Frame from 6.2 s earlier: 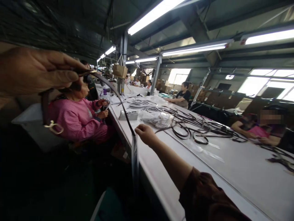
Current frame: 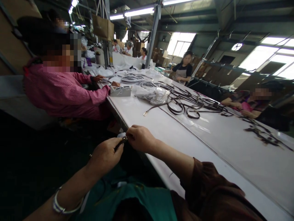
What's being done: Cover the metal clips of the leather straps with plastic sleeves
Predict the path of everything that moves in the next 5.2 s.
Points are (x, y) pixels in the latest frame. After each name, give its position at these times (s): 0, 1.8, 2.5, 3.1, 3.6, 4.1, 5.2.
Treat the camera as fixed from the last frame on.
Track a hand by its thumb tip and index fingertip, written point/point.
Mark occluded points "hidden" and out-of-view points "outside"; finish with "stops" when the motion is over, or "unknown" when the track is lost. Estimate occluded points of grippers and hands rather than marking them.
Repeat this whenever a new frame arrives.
brown leather strap with gold clips: (120, 143) (119, 139) (118, 141) (119, 141) (117, 139) (116, 104) (123, 93)
long translucent plastic sleeve: (123, 136) (125, 146) (126, 144) (125, 135) (129, 148) (124, 139) (125, 131)
left hand: (124, 144)/(126, 143) (116, 128)/(113, 120) (118, 144)/(120, 150) (121, 143)/(121, 148) (120, 145)/(123, 136) (93, 90)/(97, 79) (108, 84)/(106, 85)
right hand: (129, 138)/(127, 139) (121, 139)/(121, 140) (125, 135)/(127, 137) (124, 143)/(123, 145) (127, 133)/(127, 135) (130, 110)/(132, 114) (127, 92)/(127, 96)

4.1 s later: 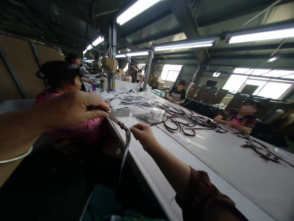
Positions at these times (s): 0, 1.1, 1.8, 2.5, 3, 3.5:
brown leather strap with gold clips: (120, 125) (126, 117) (121, 137) (120, 148) (127, 143) (126, 136)
long translucent plastic sleeve: (125, 155) (126, 146) (124, 159) (120, 161) (128, 155) (124, 149)
left hand: (106, 115)/(109, 107) (117, 111)/(115, 111) (119, 140)/(118, 146) (123, 137)/(119, 144) (109, 120)/(109, 120) (123, 107)/(122, 106)
right hand: (131, 129)/(132, 132) (129, 115)/(128, 118) (123, 133)/(122, 135) (121, 136)/(121, 139) (130, 129)/(130, 131) (129, 109)/(130, 113)

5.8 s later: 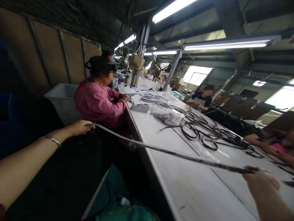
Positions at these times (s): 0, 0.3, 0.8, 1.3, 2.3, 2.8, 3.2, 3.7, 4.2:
brown leather strap with gold clips: (165, 152) (152, 173) (165, 140) (164, 95) hidden hidden hidden hidden hidden
long translucent plastic sleeve: (158, 149) (145, 179) (167, 145) (164, 95) hidden hidden hidden hidden hidden
brown leather strap with gold clips: (174, 126) (174, 126) (174, 126) (174, 126) (170, 149) (157, 160) (143, 168) (129, 144) (142, 169)
looped brown leather strap: (190, 131) (190, 131) (190, 131) (190, 131) (190, 131) (193, 134) (181, 140) (178, 138) (178, 138)
left hand: (95, 126)/(94, 128) (110, 148)/(104, 150) (156, 98)/(151, 107) (162, 114)/(160, 114) unknown

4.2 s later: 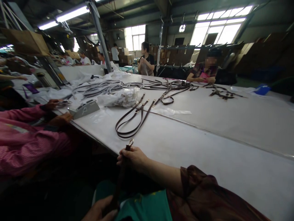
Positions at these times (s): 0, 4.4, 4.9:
brown leather strap with gold clips: (122, 172) (115, 158) (100, 166)
long translucent plastic sleeve: hidden (221, 144) (108, 170)
right hand: (121, 151)/(121, 154) (202, 127)/(211, 134) (106, 159)/(108, 151)

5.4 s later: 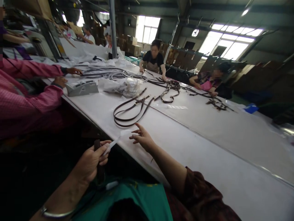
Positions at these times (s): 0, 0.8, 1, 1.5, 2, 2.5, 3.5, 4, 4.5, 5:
brown leather strap with gold clips: (98, 150) (93, 159) (89, 159) (80, 172) (96, 156) (88, 153) (80, 152) (79, 152) (87, 160) (100, 163)
long translucent plastic sleeve: (117, 139) (108, 150) (108, 145) (104, 145) (110, 158) (104, 153) (101, 152) (101, 152) (113, 150) (116, 143)
left hand: (110, 145)/(110, 143) (103, 153)/(105, 151) (98, 150)/(100, 148) (70, 145)/(77, 140) (107, 163)/(107, 164) (104, 154)/(103, 157) (97, 144)/(95, 145) (99, 145)/(98, 146) (91, 146)/(102, 148) (102, 167)/(107, 157)
right hand: (131, 135)/(135, 123) (111, 134)/(111, 129) (116, 147)/(110, 136) (112, 150)/(117, 154) (119, 149)/(120, 149) (116, 138)/(116, 138) unknown

